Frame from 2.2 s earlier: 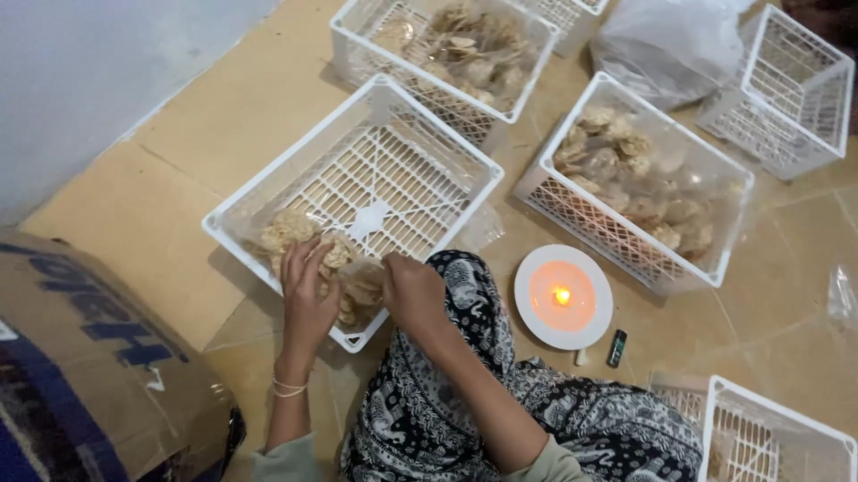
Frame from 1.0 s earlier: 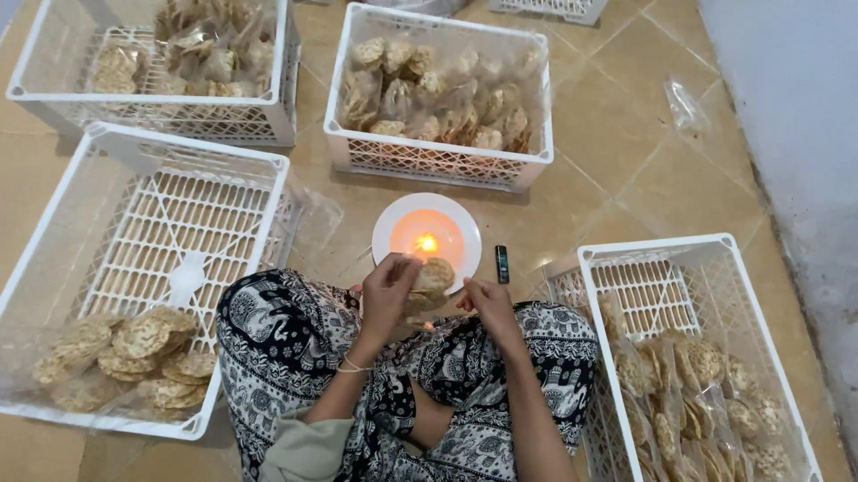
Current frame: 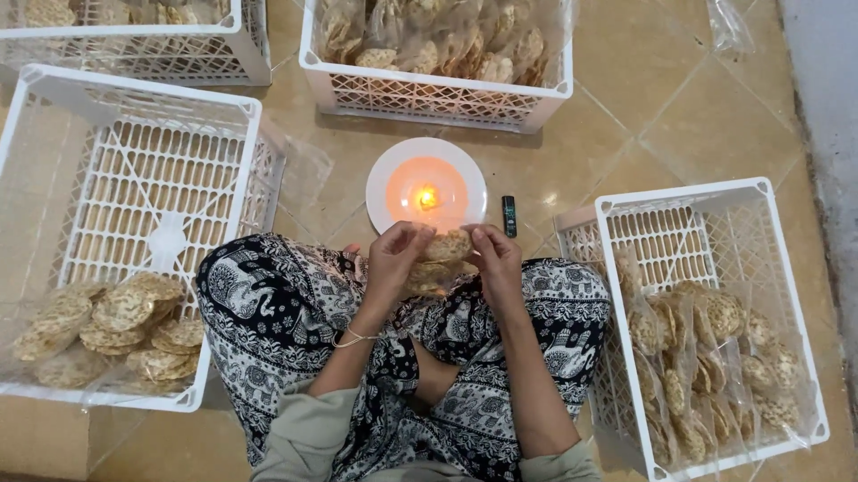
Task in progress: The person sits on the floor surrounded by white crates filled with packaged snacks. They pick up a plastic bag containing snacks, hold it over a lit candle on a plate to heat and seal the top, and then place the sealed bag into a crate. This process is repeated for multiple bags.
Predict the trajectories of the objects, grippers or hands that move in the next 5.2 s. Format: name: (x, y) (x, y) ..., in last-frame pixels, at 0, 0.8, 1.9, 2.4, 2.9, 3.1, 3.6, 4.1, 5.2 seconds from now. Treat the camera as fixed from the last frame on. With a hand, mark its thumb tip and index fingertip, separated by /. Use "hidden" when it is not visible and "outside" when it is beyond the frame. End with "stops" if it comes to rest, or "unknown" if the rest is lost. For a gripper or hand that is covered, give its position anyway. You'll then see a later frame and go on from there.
left hand: (445, 230)/(439, 247) (441, 245)/(423, 240) (428, 285)/(427, 280) (426, 303)/(426, 295) (422, 260)/(424, 252) (417, 252)/(426, 258) (458, 268)/(444, 238) (433, 242)/(440, 246) (414, 230)/(421, 234)
right hand: (473, 231)/(465, 230) (475, 233)/(454, 232) (467, 243)/(447, 242) (452, 249)/(437, 253) (472, 235)/(455, 239) (475, 236)/(459, 238) (488, 230)/(470, 229) (454, 254)/(452, 247) (474, 234)/(469, 232)

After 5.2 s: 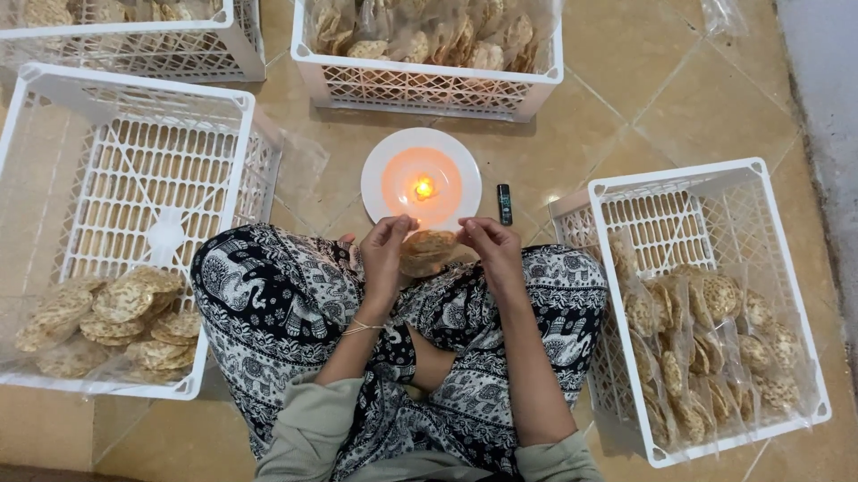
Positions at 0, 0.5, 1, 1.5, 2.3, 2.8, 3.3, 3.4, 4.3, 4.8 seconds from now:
left hand: (407, 219)/(414, 223) (400, 213)/(411, 214) (401, 218)/(412, 219) (397, 219)/(404, 212) (405, 224)/(410, 222) (405, 221)/(411, 225) (422, 224)/(411, 215) (418, 222)/(412, 217) (400, 207)/(402, 211) (393, 204)/(397, 208)
right hand: (467, 223)/(462, 221) (447, 226)/(450, 208) (459, 224)/(456, 220) (463, 228)/(452, 216) (452, 236)/(454, 225) (452, 232)/(452, 229) (459, 220)/(459, 219) (458, 221)/(457, 219) (449, 208)/(446, 206) (444, 206)/(439, 208)

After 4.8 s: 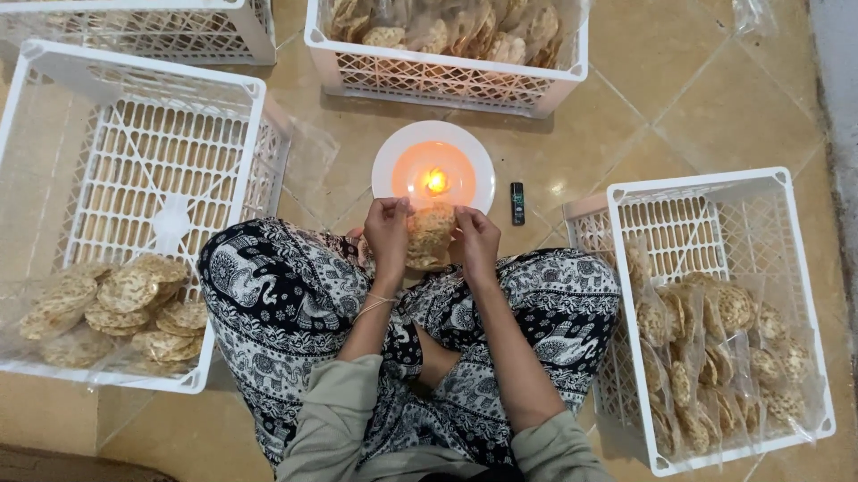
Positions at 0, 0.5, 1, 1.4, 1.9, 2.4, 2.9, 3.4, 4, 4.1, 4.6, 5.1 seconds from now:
clear plastic bag of round chips: (430, 236) (418, 234) (415, 235) (413, 233) (416, 235) stops
left hand: (401, 202)/(405, 206) (389, 199)/(389, 203) (391, 198)/(389, 202) (387, 197)/(384, 200) (400, 198)/(386, 194) (393, 200)/(395, 201) (383, 195)/(390, 198) stops
right hand: (454, 206)/(449, 207) (441, 209)/(435, 212) (439, 199)/(438, 199) (435, 200)/(432, 206) (441, 202)/(439, 210) (444, 203)/(440, 211) (438, 203)/(434, 209) (431, 199)/(428, 203) (429, 200)/(425, 205) stops

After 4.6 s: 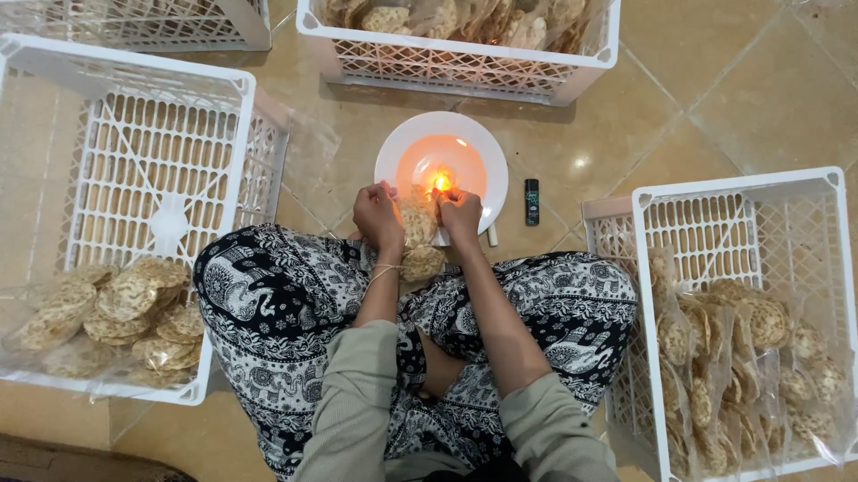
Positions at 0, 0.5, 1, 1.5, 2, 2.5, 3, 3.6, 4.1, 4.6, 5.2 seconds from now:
clear plastic bag of round chips: (418, 236) (422, 236) (427, 237) (431, 239) (434, 239) (434, 239) (427, 236) (430, 235) (429, 233) (433, 248) (442, 251)
left hand: (381, 184)/(388, 189) (385, 184)/(394, 189) (391, 185)/(401, 191) (399, 183)/(406, 189) (403, 185)/(410, 190) (403, 186)/(411, 190) (394, 183)/(403, 190) (400, 180)/(407, 187) (400, 191)/(406, 190) (403, 210)/(409, 214) (429, 221)/(416, 212)
right hand: (434, 193)/(432, 202) (440, 194)/(436, 205) (448, 195)/(443, 202) (454, 195)/(448, 200) (456, 195)/(453, 200) (459, 197)/(453, 200) (450, 195)/(444, 197) (455, 194)/(449, 196) (454, 208)/(453, 209) (455, 236)/(462, 220) (459, 226)/(463, 220)

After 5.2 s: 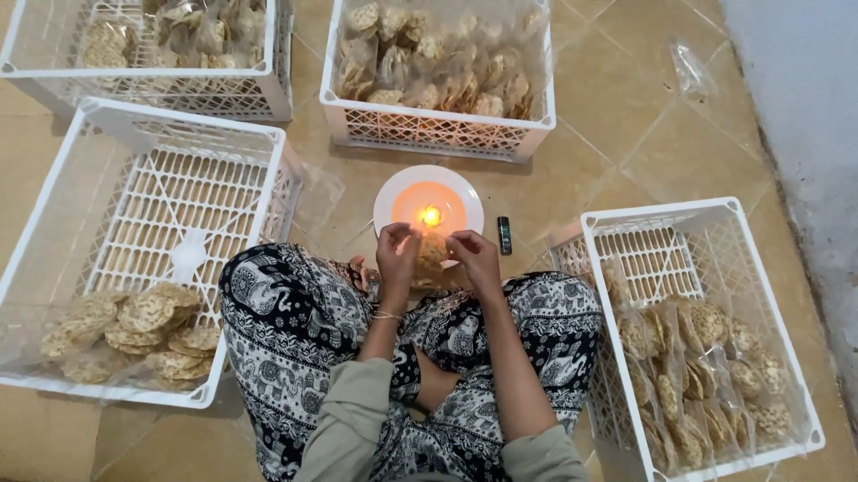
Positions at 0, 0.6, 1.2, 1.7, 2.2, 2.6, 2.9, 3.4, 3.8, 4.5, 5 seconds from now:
left hand: (420, 231)/(409, 226) (413, 224)/(406, 229) (416, 224)/(410, 229) (419, 225)/(412, 229) (424, 227)/(416, 230) (428, 230)/(420, 233) (431, 231)/(425, 235) (431, 231)/(425, 234) (428, 229)/(422, 233) stops
right hand: (444, 237)/(447, 234) (443, 238)/(449, 237) (452, 233)/(456, 229) (449, 236)/(453, 227) (446, 240)/(454, 219) (447, 239)/(455, 219) (444, 243)/(450, 228) (445, 240)/(451, 225) (449, 240)/(450, 232) (460, 231)/(458, 229) (489, 231)/(498, 229)

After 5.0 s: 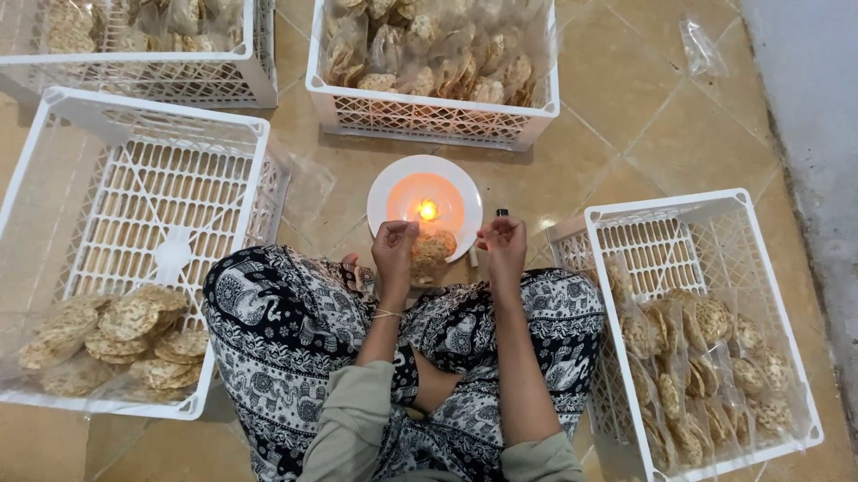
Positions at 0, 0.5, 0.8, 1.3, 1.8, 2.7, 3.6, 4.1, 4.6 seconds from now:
left hand: (417, 221)/(409, 225) (407, 210)/(404, 215) (408, 211)/(408, 211) (405, 216)/(403, 216) (401, 213)/(401, 214) (397, 214)/(397, 212) (405, 212)/(402, 209) (411, 210)/(401, 206) (412, 214)/(404, 210)
right hand: (485, 227)/(494, 224) (426, 240)/(465, 216) (417, 242)/(453, 215) (408, 247)/(432, 219) (406, 238)/(432, 216) (411, 240)/(431, 215) (415, 233)/(434, 214) (417, 238)/(434, 217) (422, 238)/(438, 220)

